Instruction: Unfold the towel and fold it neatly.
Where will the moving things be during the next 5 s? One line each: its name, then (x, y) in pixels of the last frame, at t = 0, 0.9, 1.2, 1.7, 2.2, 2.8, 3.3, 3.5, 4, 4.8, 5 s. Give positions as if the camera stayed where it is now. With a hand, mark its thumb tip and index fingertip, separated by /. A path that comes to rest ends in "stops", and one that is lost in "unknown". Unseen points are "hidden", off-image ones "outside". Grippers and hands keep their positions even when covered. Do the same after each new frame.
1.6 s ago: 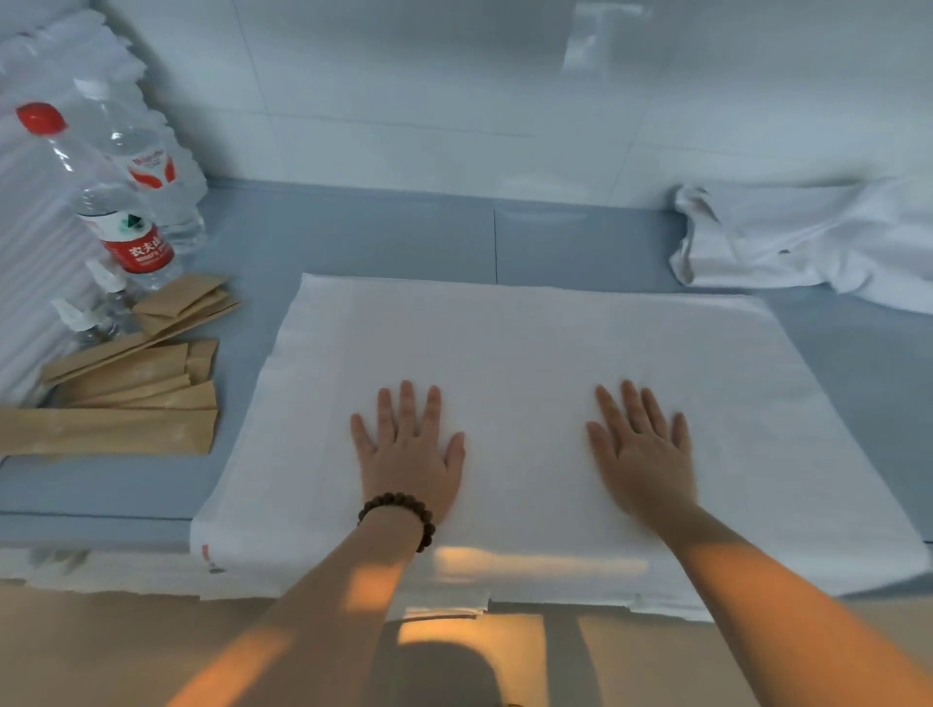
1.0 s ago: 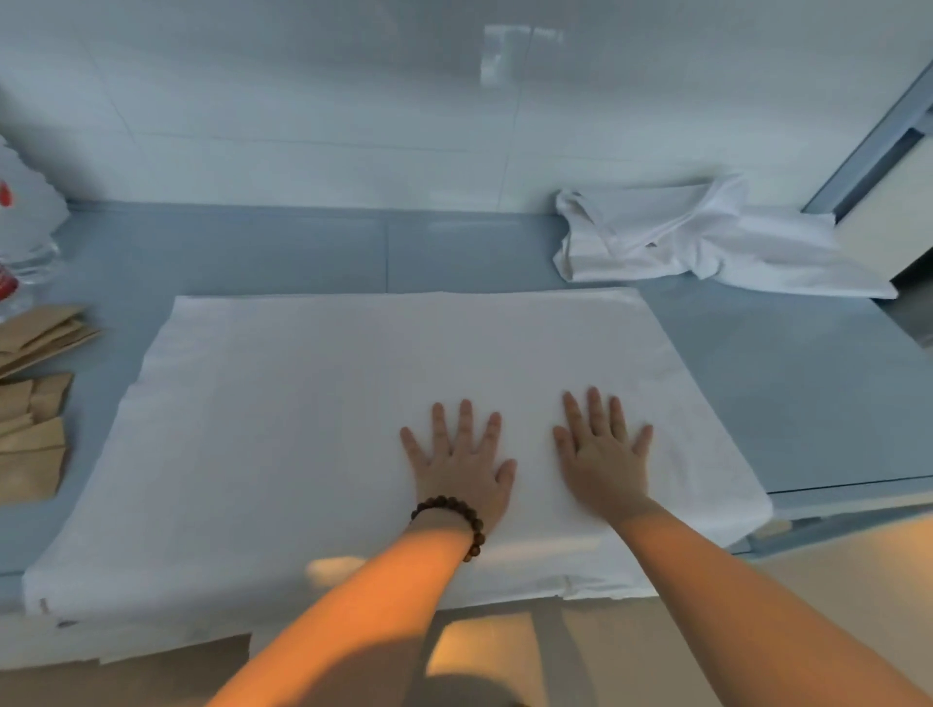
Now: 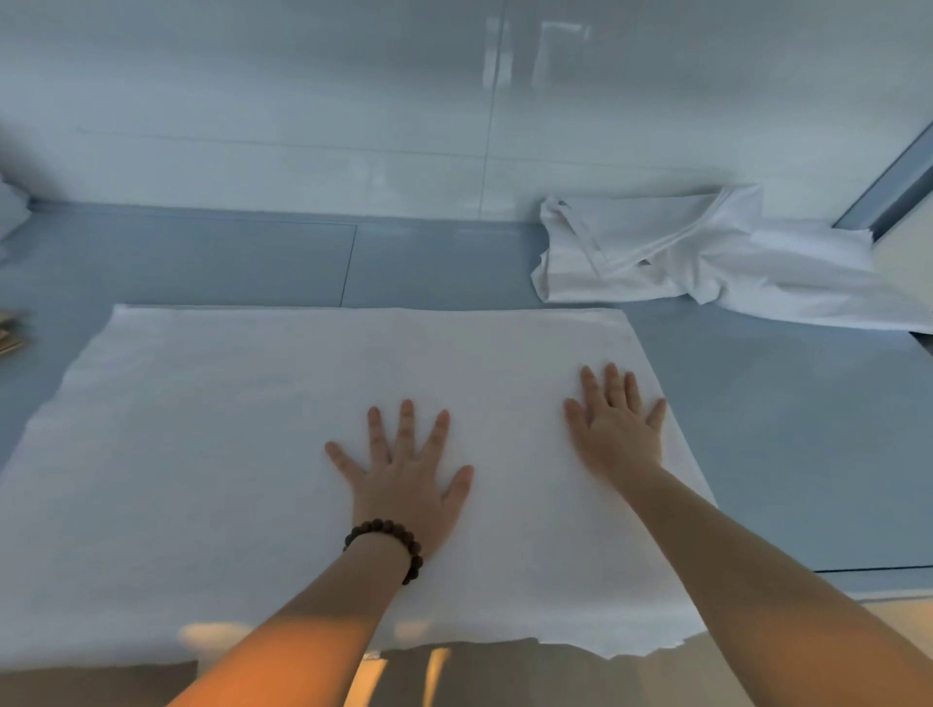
white towel: (357, 452) (357, 452) (357, 452) (382, 443) (410, 451) (422, 391) (419, 415) (420, 414) (419, 424) (422, 440) (414, 424)
left hand: (463, 462)/(438, 406) (472, 404)/(449, 358) (471, 405)/(446, 357) (445, 392)/(430, 345) (343, 329)/(342, 319) (316, 236)/(332, 234) (450, 339)/(428, 301) (451, 337)/(428, 298) (448, 367)/(433, 330) (409, 441)/(378, 390) (403, 413)/(377, 366)
right hand: (572, 401)/(587, 366) (525, 380)/(531, 342) (482, 328)/(481, 283) (502, 346)/(502, 317) (552, 372)/(540, 359) (547, 244)/(537, 230) (538, 265)/(532, 259) (504, 294)/(503, 250) (473, 389)/(484, 348) (445, 447)/(459, 398) (436, 421)/(452, 375)

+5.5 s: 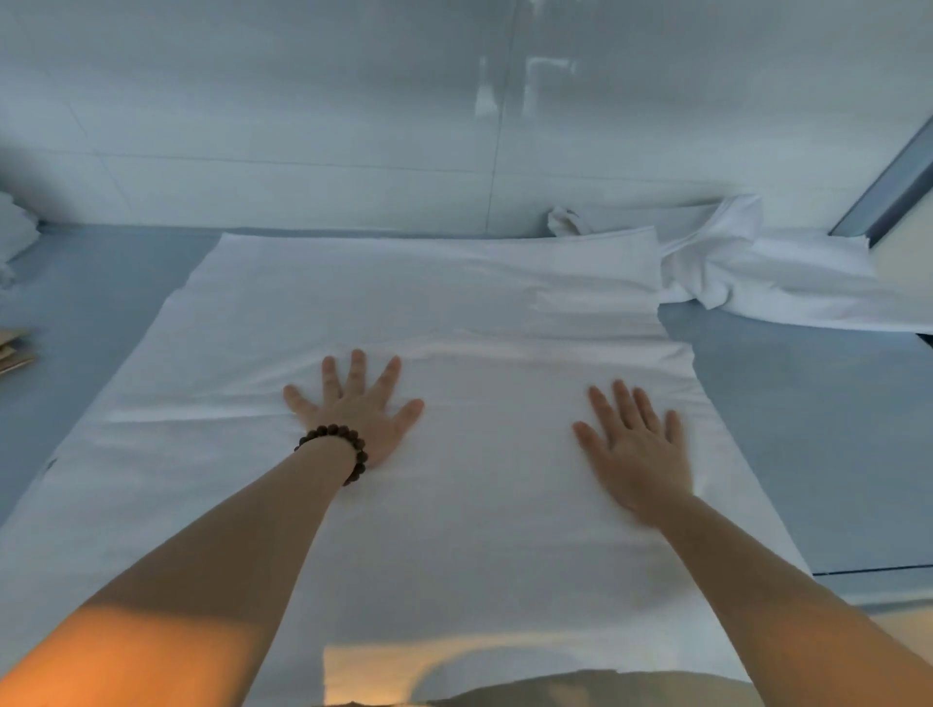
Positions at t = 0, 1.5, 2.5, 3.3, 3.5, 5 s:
white towel: (415, 415) (421, 437) (417, 438) (407, 434) (393, 440) (393, 440)
left hand: (418, 397)/(392, 355) (287, 462)/(262, 419) (383, 451)/(362, 402) (326, 552)/(305, 483) (367, 567)/(350, 494) (180, 500)/(164, 440)
right hand: (583, 425)/(596, 384) (412, 455)/(420, 410) (470, 462)/(486, 415) (610, 522)/(626, 474) (490, 548)/(498, 490) (321, 581)/(326, 516)

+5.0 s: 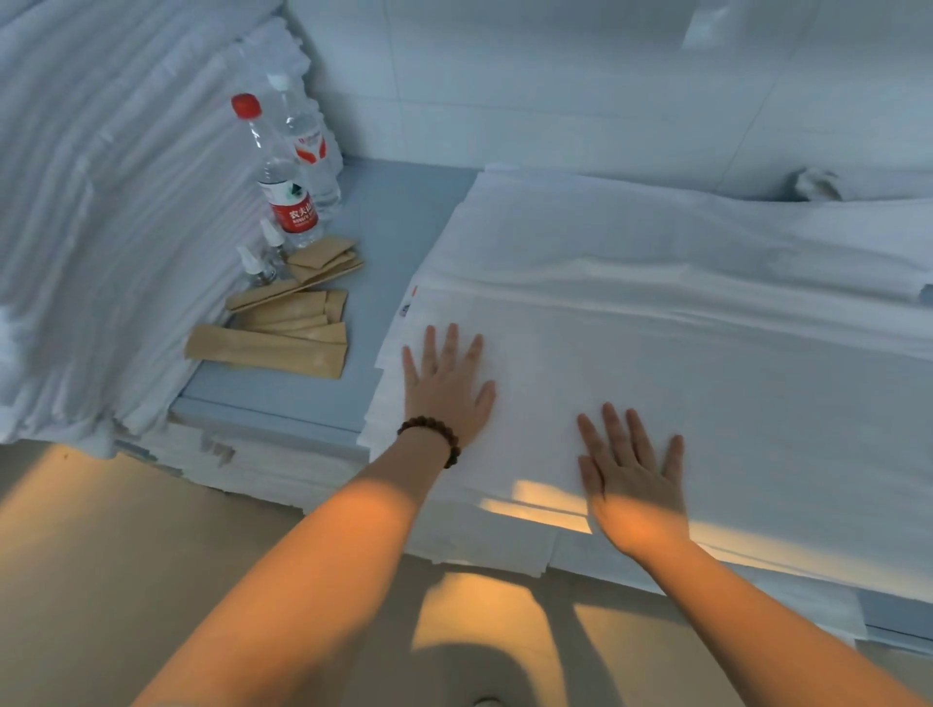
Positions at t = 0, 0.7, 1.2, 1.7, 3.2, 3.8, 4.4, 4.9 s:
white towel: (685, 372) (685, 372) (685, 372) (685, 372) (724, 415) outside hidden outside
left hand: (487, 378)/(473, 334) (709, 457)/(698, 409) (776, 482)/(756, 424) (748, 511)/(721, 435) (465, 494)/(502, 483) (508, 626)/(557, 602) outside (605, 397)/(602, 379)
right hand: (590, 456)/(589, 413) (746, 447)/(750, 410) outside (924, 571)/outside outside/(895, 580) outside outside outside

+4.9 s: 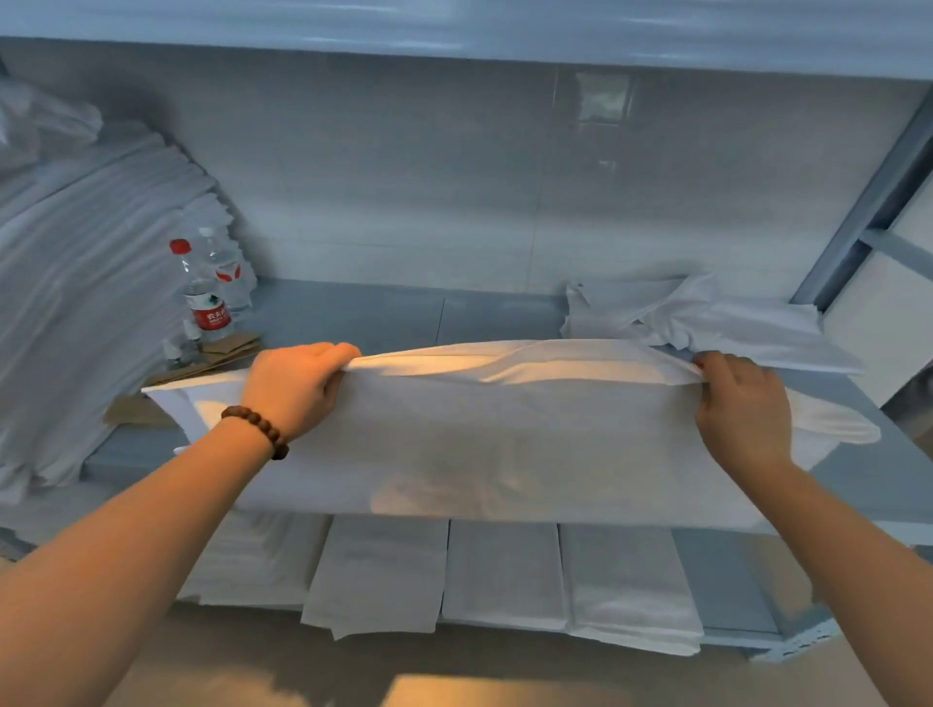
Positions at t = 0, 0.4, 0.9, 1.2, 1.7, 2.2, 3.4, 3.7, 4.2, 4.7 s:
left hand: (339, 362)/(352, 363) (387, 338)/(393, 334) (398, 363)/(397, 360) (420, 364)/(421, 347) (543, 399)/(537, 378) (545, 396)/(536, 375) (547, 456)/(528, 424) (484, 453)/(465, 422) (358, 450)/(335, 421) (409, 392)/(406, 369)
right hand: (725, 390)/(712, 368) (637, 353)/(627, 343) (596, 367)/(599, 372) (585, 367)/(588, 363) (565, 387)/(555, 371) (578, 391)/(577, 372) (612, 453)/(617, 428) (517, 445)/(520, 420) (418, 431)/(424, 406) (428, 395)/(432, 376)

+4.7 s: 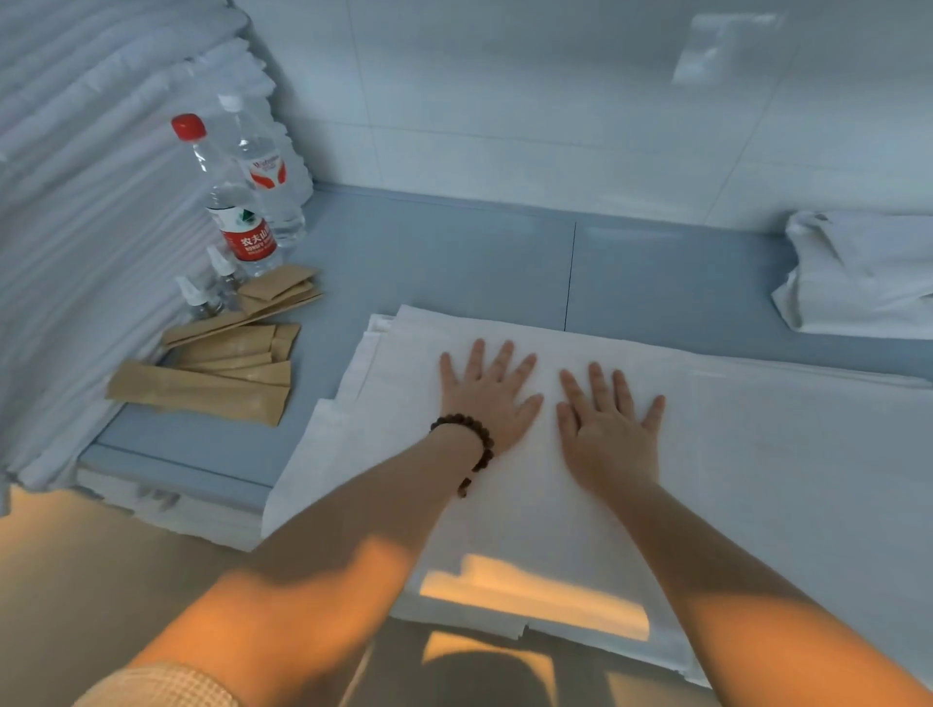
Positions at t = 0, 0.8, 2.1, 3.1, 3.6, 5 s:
white towel: (656, 488) (656, 488) (656, 488) (799, 479) (859, 497) (555, 415)
left hand: (534, 393)/(528, 351) (484, 448)/(462, 397) (761, 537)/(727, 474) outside outside (507, 473)/(486, 409)
right hand: (565, 403)/(569, 367) (498, 450)/(507, 407) outside outside outside (593, 306)/(579, 247)

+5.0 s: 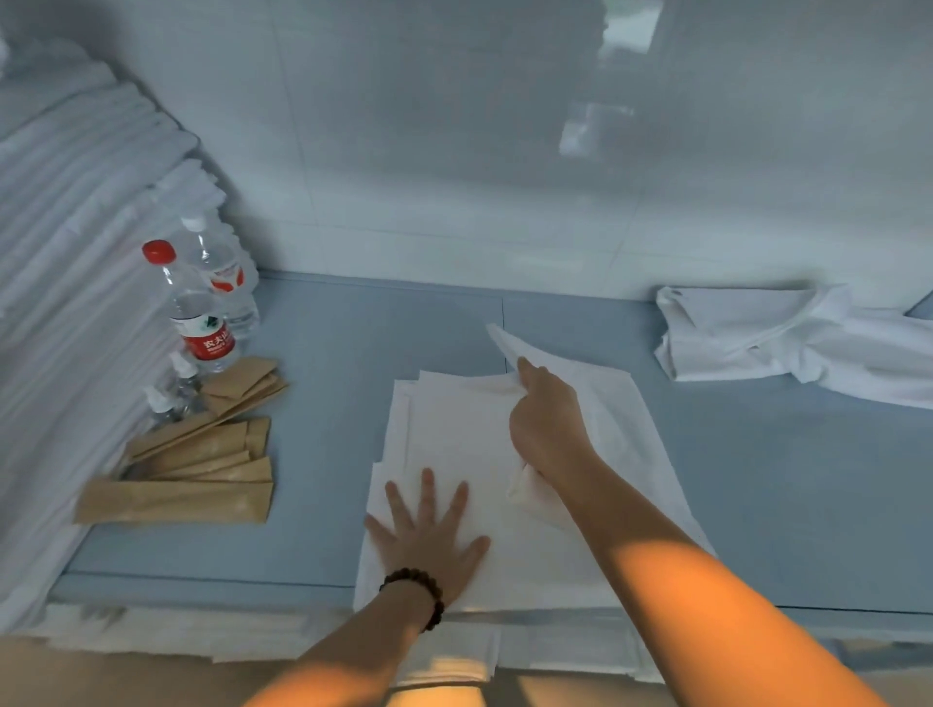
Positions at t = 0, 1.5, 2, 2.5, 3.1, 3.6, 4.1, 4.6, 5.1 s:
white towel: (525, 488) (536, 489) (531, 487) (522, 487) (522, 472) (508, 477) (526, 476) (518, 478) (516, 486)
left hand: (482, 533)/(457, 479) (429, 431)/(424, 381) (508, 456)/(506, 420) (558, 521)/(540, 479) (515, 502)/(498, 464) (597, 535)/(526, 483) (637, 591)/(582, 522) (457, 489)/(427, 447) (430, 455)/(401, 421)
right hand: (542, 405)/(524, 356) (423, 546)/(416, 488) (533, 488)/(530, 450) (574, 482)/(564, 447) (558, 517)/(565, 478) (622, 439)/(619, 410) (593, 488)/(598, 452) (571, 499)/(594, 461) (441, 460)/(422, 430)

